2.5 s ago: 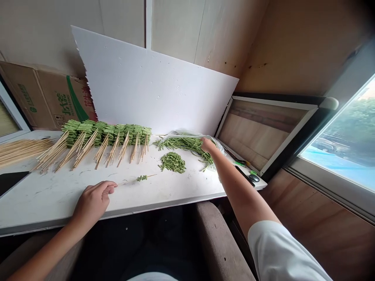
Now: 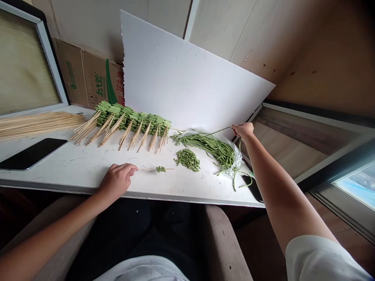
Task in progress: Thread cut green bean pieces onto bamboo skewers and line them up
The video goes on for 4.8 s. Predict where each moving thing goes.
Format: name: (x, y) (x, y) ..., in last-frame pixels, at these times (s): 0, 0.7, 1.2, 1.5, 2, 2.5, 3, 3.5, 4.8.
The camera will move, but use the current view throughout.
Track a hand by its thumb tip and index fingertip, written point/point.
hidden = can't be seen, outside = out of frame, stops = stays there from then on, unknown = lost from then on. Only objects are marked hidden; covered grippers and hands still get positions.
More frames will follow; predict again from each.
long green bean: (223, 130) (240, 95) (186, 96) (159, 109) (145, 148) (140, 169) (137, 167) (117, 171) (116, 169)
left hand: (125, 174)/(136, 172) (114, 161)/(119, 164) (123, 149)/(125, 145) (144, 136)/(150, 144) (127, 141)/(128, 147) (124, 158)/(120, 164) (140, 160)/(139, 164) (168, 175)/(168, 179) (162, 167)/(167, 165)
right hand: (232, 126)/(233, 128) (264, 85)/(260, 94) (211, 81)/(207, 94) (183, 98)/(179, 109) (189, 158)/(186, 157) (179, 170)/(179, 171) (185, 182)/(186, 182) (173, 176)/(174, 175) (195, 157)/(196, 161)

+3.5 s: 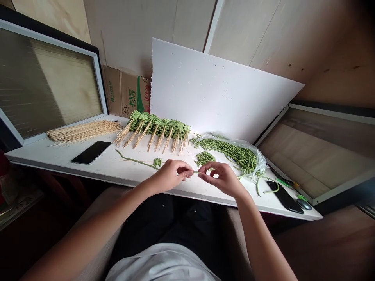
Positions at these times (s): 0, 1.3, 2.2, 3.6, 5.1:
left hand: (196, 173)/(195, 177) (190, 166)/(192, 165) (193, 171)/(191, 164) (197, 176)/(194, 177) (190, 175)/(193, 177)
right hand: (200, 174)/(200, 174) (216, 160)/(216, 163) (218, 161)/(218, 163) (192, 174)/(194, 175) (190, 176)/(193, 176)

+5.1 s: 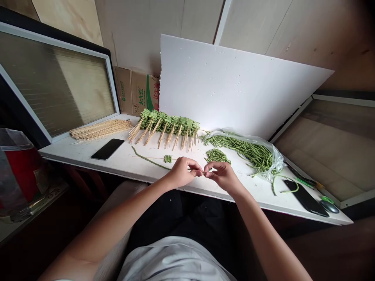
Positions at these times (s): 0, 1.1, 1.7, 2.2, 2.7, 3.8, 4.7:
long green bean: (163, 167) (160, 166) (165, 167) (165, 167) (166, 167) (171, 168) (159, 165)
left hand: (202, 172)/(204, 174) (196, 161)/(196, 161) (121, 146)/(111, 140) (122, 146)/(109, 137) unknown
right hand: (202, 173)/(204, 173) (192, 171)/(192, 177) (195, 168)/(196, 175) (196, 168)/(197, 176) (197, 167)/(198, 175) (199, 166)/(200, 166) (199, 168)/(200, 167)

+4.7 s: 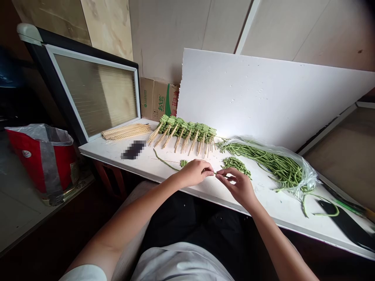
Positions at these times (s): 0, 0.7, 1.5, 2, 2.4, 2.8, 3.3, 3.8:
long green bean: (177, 169) (177, 168) (181, 168) (184, 170) (187, 170) (183, 169) (174, 166) (175, 168)
left hand: (214, 174)/(214, 175) (215, 174)/(214, 175) (218, 175)/(217, 175) (218, 176)/(216, 179) (221, 178)/(217, 183) (214, 180)/(216, 186) (211, 161)/(213, 164) (213, 170)/(214, 160)
right hand: (217, 176)/(218, 174) (217, 176)/(217, 176) (219, 175)/(220, 175) (219, 176)/(219, 177) (220, 178)/(221, 181) (219, 180)/(220, 185) (223, 172)/(221, 174) (221, 173)/(220, 169)

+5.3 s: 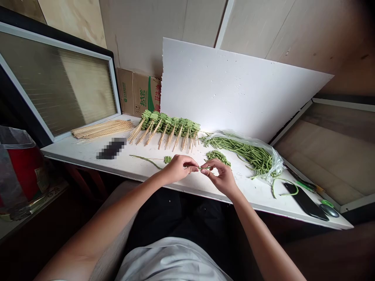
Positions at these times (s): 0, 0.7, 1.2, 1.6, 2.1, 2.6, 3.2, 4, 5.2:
left hand: (200, 169)/(200, 169) (197, 170)/(200, 172) (193, 161)/(195, 161) (194, 165)/(196, 164) (195, 165)/(194, 163) (194, 167)/(195, 164) (197, 168)/(197, 165) (199, 166)/(198, 167) (198, 169)/(200, 170)
right hand: (201, 169)/(202, 169) (202, 168)/(202, 173) (204, 167)/(205, 168) (213, 161)/(207, 164) (205, 179)/(206, 179) (210, 166)/(208, 168) (204, 166)/(202, 165) (201, 167)/(200, 168) (202, 168)/(200, 170)

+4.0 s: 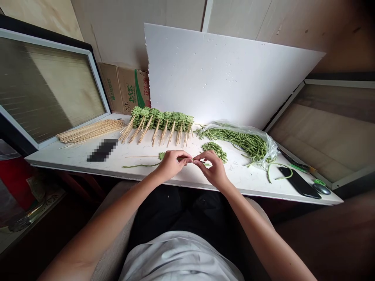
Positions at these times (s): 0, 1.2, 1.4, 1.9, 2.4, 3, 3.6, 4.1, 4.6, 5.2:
long green bean: (154, 165) (152, 164) (152, 164) (150, 165) (148, 170) (153, 172) (156, 170) (145, 171) (145, 170) (149, 171)
left hand: (193, 160)/(193, 160) (193, 163)/(194, 163) (191, 164)/(195, 168) (192, 160)/(190, 160) (188, 159)/(192, 158) (192, 160)/(192, 158) (190, 161)/(195, 166) (188, 157)/(188, 159) (190, 161)/(190, 161) (191, 164)/(190, 164)
right hand: (195, 160)/(195, 161) (196, 161)/(194, 164) (196, 163)/(194, 167) (200, 159)/(200, 160) (205, 152)/(201, 152) (197, 160)/(198, 158) (195, 162)/(196, 167) (206, 156)/(202, 160) (207, 157)/(204, 158) (206, 170)/(206, 172)

